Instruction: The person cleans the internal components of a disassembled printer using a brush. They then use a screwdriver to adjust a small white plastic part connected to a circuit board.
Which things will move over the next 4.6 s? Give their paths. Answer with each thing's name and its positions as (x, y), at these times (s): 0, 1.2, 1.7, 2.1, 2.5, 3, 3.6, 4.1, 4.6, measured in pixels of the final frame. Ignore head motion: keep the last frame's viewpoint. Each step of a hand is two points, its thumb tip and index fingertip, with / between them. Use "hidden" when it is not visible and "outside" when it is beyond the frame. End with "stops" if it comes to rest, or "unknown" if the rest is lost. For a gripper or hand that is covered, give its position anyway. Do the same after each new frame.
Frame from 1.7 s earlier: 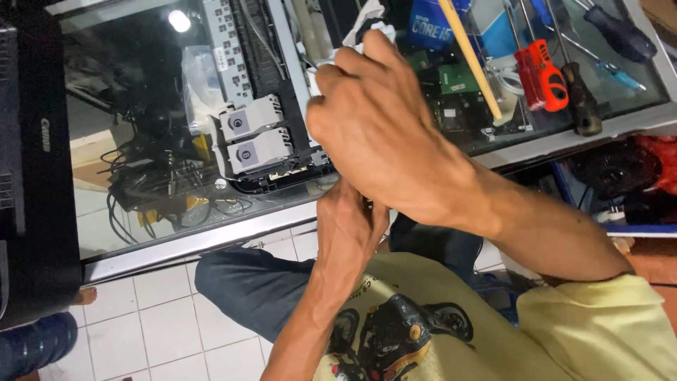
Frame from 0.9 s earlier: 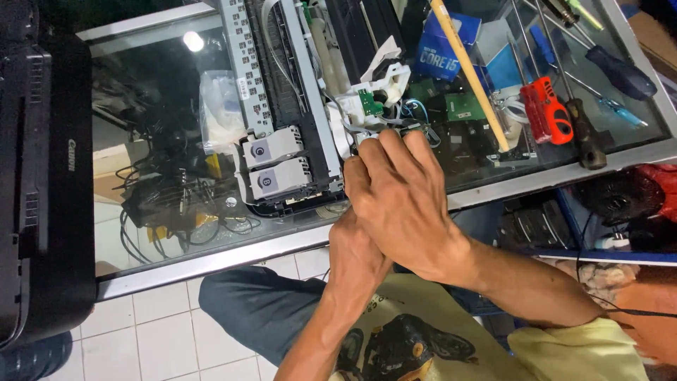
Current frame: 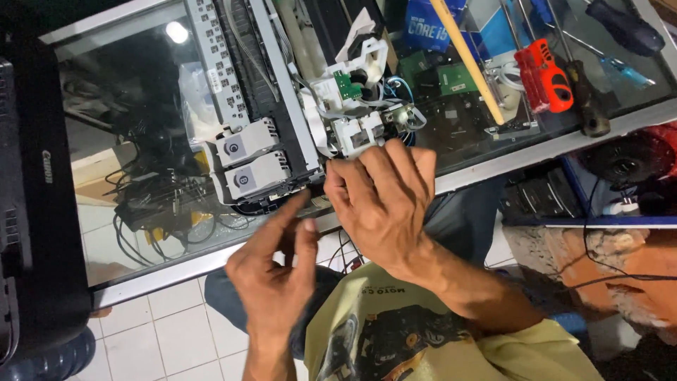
left hand: (310, 225)/(303, 199) (336, 135)/(334, 118) (337, 136)/(321, 120) stops
right hand: (350, 153)/(344, 180) (353, 151)/(346, 177) (338, 143)/(340, 163) (355, 144)/(347, 171) (343, 145)/(350, 180) (347, 141)/(345, 169) (332, 141)/(340, 164) (337, 140)/(343, 167) (334, 135)/(333, 151)

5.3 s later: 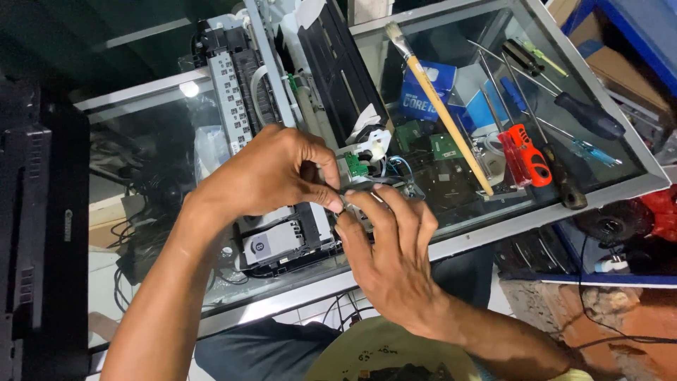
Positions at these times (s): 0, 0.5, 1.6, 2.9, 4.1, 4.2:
right hand: (350, 219)/(343, 219) (342, 221)/(345, 224) (343, 227)/(347, 231) (337, 228)/(333, 214) (342, 225)/(346, 229) (343, 220)/(346, 229)

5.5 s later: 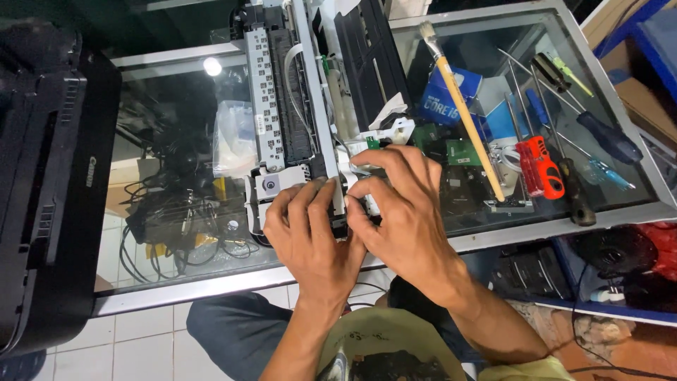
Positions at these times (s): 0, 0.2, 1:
right hand: (352, 195)/(359, 198) (355, 197)/(360, 198) (503, 213)/(506, 217)

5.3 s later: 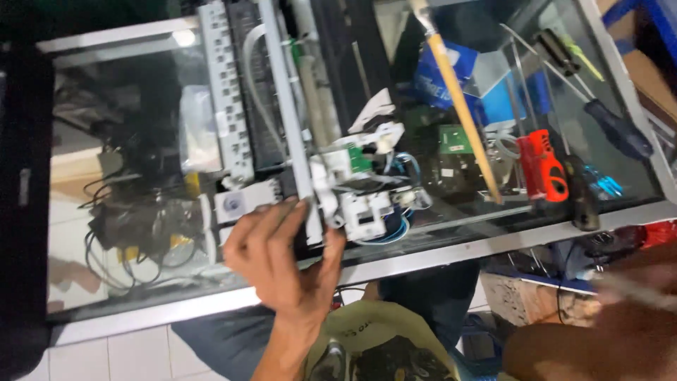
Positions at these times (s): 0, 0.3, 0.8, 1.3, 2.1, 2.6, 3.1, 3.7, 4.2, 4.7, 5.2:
thin silver precision screwdriver: (635, 291) (413, 317) (389, 322) (358, 334) (357, 340) (378, 366) (403, 342) (426, 346) (450, 377) (444, 340) (391, 332)
small metal spring: hidden hidden hidden hidden hidden (323, 274) (324, 266) (337, 278) (347, 287) (322, 280) (339, 290)
left hand: (334, 220)/(304, 206) (323, 233)/(298, 219) (321, 237)/(297, 220) (320, 243)/(296, 224) (317, 244)/(293, 225) (321, 243)/(297, 226) (325, 237)/(298, 224) (336, 269)/(304, 247) (344, 300)/(379, 277) (338, 292)/(352, 299) (336, 297)/(361, 276)
right hand: (549, 332)/(567, 302) outside/(431, 341) outside/(403, 349) outside/(370, 369) outside outside (430, 376)/(429, 368) outside/(465, 374) outside (461, 355)/(463, 338) (380, 329)/(371, 307)

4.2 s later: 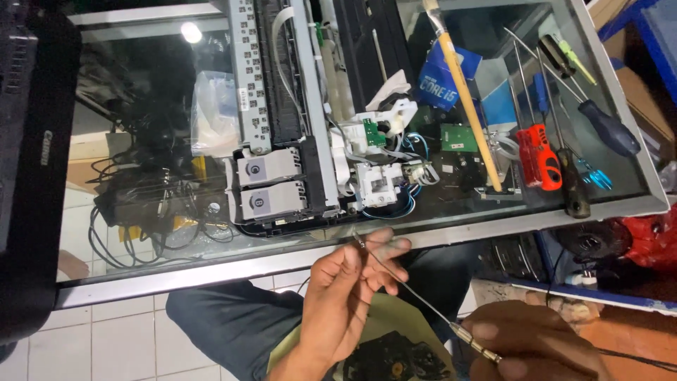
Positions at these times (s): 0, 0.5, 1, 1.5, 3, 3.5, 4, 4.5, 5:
thin silver precision screwdriver: (455, 328) (449, 300) (398, 289) hidden hidden hidden hidden hidden (390, 258)
small metal spring: (360, 241) (335, 234) (351, 244) (368, 251) (353, 265) (350, 265) (356, 271) (363, 277) hidden
left hand: (357, 251)/(391, 236) (350, 246)/(363, 254) (349, 249)/(373, 233) (370, 261)/(387, 241) (338, 256)/(341, 233) (339, 263)/(336, 239) (337, 267)/(335, 251) (362, 265)/(365, 254) (314, 256)/(316, 245)
right hand: outside/(496, 354) (464, 314)/(468, 298) (388, 285)/(379, 266) (385, 266)/(381, 254) (388, 273)/(392, 258) (374, 281)/(378, 270) (370, 282)/(373, 277) (365, 282)/(369, 267) (375, 245)/(382, 245)

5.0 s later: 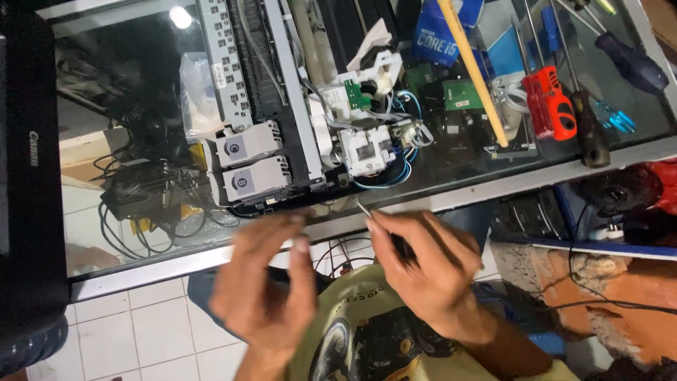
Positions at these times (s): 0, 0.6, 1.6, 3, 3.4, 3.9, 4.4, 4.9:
thin silver precision screwdriver: (386, 230) (443, 240) (434, 239) (432, 244) (430, 239) (435, 244) (448, 239) (450, 229)
left hand: (302, 235)/(303, 223) (282, 164)/(302, 149) (300, 159)/(320, 149) (275, 156)/(331, 156) (274, 162)/(331, 157) (272, 161)/(333, 157) (281, 161)/(334, 160) (278, 165)/(336, 162)
right hand: (369, 218)/(376, 218) (337, 186)/(345, 193) (338, 178)/(347, 194) (338, 178)/(340, 172) (334, 179)/(337, 169) (339, 176)/(348, 189) (351, 183)/(344, 178) (355, 176)/(333, 171)

